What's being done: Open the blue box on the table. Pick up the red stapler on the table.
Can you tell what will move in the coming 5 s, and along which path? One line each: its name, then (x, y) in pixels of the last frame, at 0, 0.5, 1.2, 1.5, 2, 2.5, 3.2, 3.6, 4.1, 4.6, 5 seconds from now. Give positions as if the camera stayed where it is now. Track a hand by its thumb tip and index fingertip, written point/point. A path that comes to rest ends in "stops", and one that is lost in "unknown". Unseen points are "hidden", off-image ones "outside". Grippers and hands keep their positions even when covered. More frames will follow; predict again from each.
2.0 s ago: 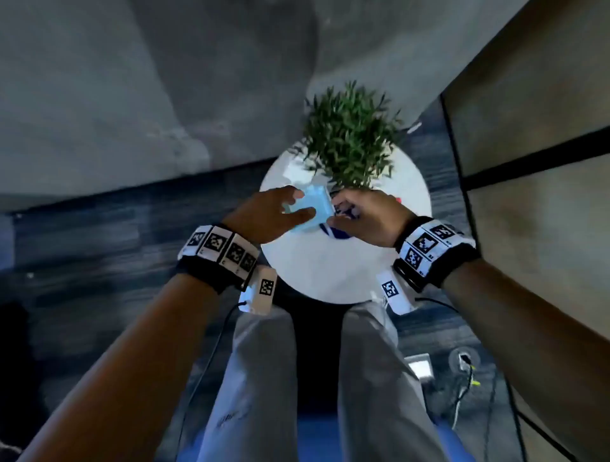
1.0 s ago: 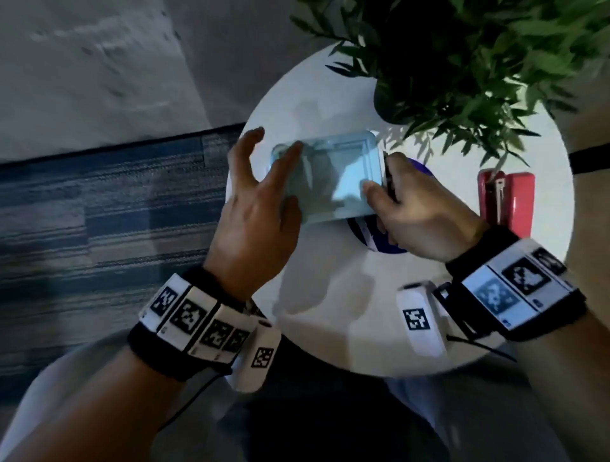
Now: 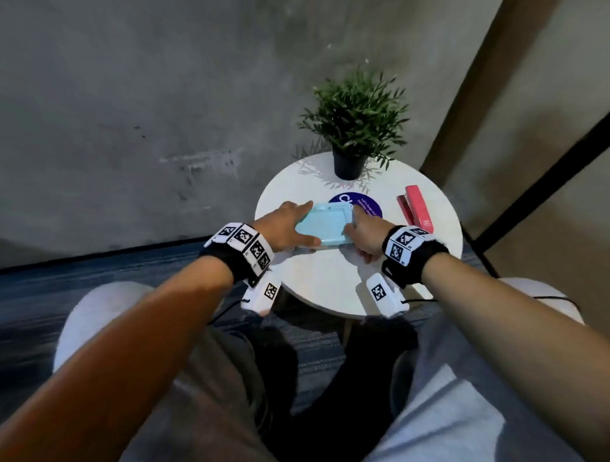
light blue box lid: (325, 224) (324, 217) (322, 211) (324, 210) (324, 204) (313, 180) (318, 193) (320, 189) (339, 171) stops
red stapler: (416, 210) (416, 210) (416, 210) (416, 210) (416, 210) (416, 210) (416, 210) (416, 210) (416, 210) (408, 204) (367, 214)
left hand: (319, 241)/(308, 203) (318, 248)/(311, 204) (324, 247)/(313, 207) (320, 252)/(312, 206) (320, 239)/(313, 211) (316, 202)/(298, 178) (313, 205)/(310, 198) (318, 207)/(312, 199) (335, 244)/(331, 203) (341, 238)/(333, 202) (349, 209)/(343, 188)
right hand: (347, 227)/(352, 220) (347, 222)/(351, 225) (349, 235)/(343, 207) (342, 247)/(349, 197) (340, 255)/(337, 211) (340, 254)/(346, 209) (343, 258)/(346, 214) (341, 254)/(347, 209) (353, 239)/(359, 200) (406, 215)/(419, 207) (371, 216)/(375, 208)

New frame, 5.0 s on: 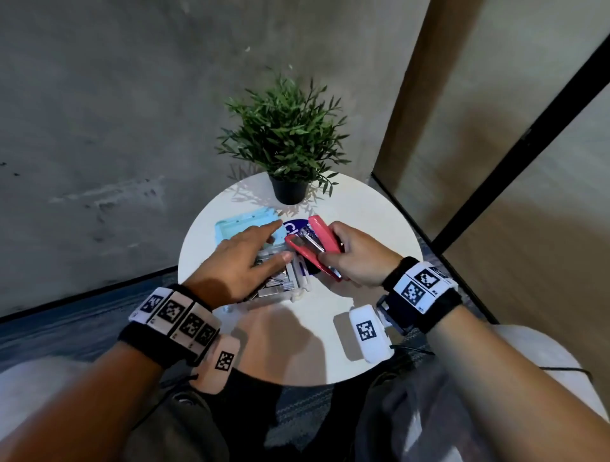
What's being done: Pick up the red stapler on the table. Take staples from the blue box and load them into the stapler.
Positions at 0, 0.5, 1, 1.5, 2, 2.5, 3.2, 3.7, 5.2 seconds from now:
red stapler: (316, 246) (308, 236) (321, 216) (308, 239) (307, 258) (340, 237) (339, 237) (340, 238) (315, 264)
strip of staples: hidden hidden hidden hidden hidden hidden hidden (259, 254) (245, 209)
left hand: (289, 255)/(282, 223) (288, 230)/(289, 230) (260, 193)/(267, 193) (259, 193)/(267, 190) (270, 206)/(278, 188) (276, 274)/(279, 268) (265, 253)/(271, 252) (267, 256)/(274, 246) (251, 213)/(253, 200)
right hand: (319, 254)/(324, 243) (300, 231)/(306, 229) (355, 194)/(353, 191) (324, 245)/(317, 252) (302, 235)/(301, 258) (331, 216)/(343, 236) (327, 223)/(335, 237) (329, 230)/(334, 241) (308, 258)/(310, 266)

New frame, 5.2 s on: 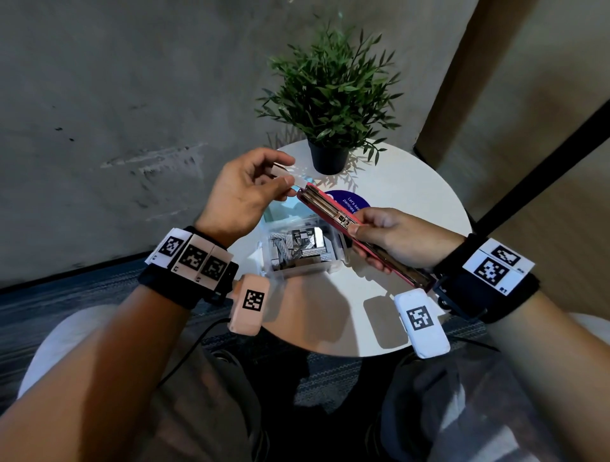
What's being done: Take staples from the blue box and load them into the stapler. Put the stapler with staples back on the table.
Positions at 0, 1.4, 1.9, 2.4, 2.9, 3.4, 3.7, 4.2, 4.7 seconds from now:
red stapler: (356, 234) (355, 235) (357, 234) (356, 236) (354, 234) (361, 231) (361, 230) (363, 231) (367, 203)
strip of staples: (286, 174) (288, 185) (300, 191) (298, 193) (307, 197) (328, 197) (328, 196) (317, 207) (320, 203)
left hand: (292, 179)/(294, 165) (304, 187)/(295, 179) (308, 193)/(308, 177) (311, 193)/(292, 183) (319, 200)/(304, 175) (336, 208)/(330, 201) (325, 210)/(321, 185) (321, 216)/(320, 202) (330, 214)/(323, 208)
right hand: (348, 228)/(350, 237) (345, 230)/(348, 239) (346, 229)/(349, 238) (343, 231)/(347, 239) (342, 229)/(345, 237) (347, 217)/(346, 226) (349, 219)/(351, 228) (363, 217)/(359, 223) (384, 167)/(398, 153)

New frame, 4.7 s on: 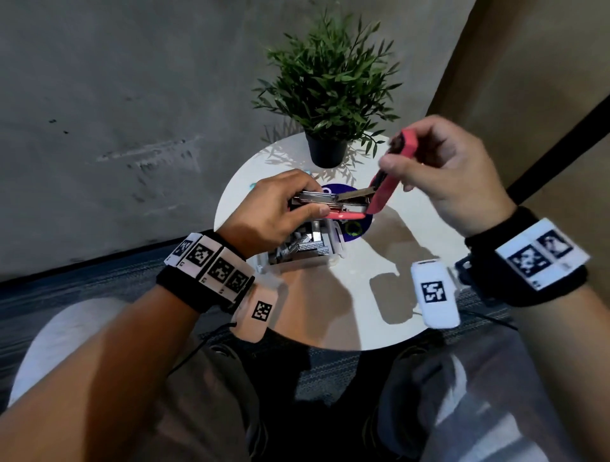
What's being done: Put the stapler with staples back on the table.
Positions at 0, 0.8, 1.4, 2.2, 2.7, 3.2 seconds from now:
red stapler: (364, 196) (350, 170) (347, 203) (403, 182) (407, 190) (406, 189)
left hand: (326, 207)/(319, 201) (320, 184)/(329, 169) (313, 172)/(327, 187) (340, 211)/(351, 199) (340, 231)/(359, 226) (341, 230)/(357, 226)
right hand: (381, 158)/(395, 144) (357, 177)/(351, 146) (353, 180)/(339, 198) (399, 200)/(410, 198) (408, 205)/(412, 201) (402, 205)/(414, 192)

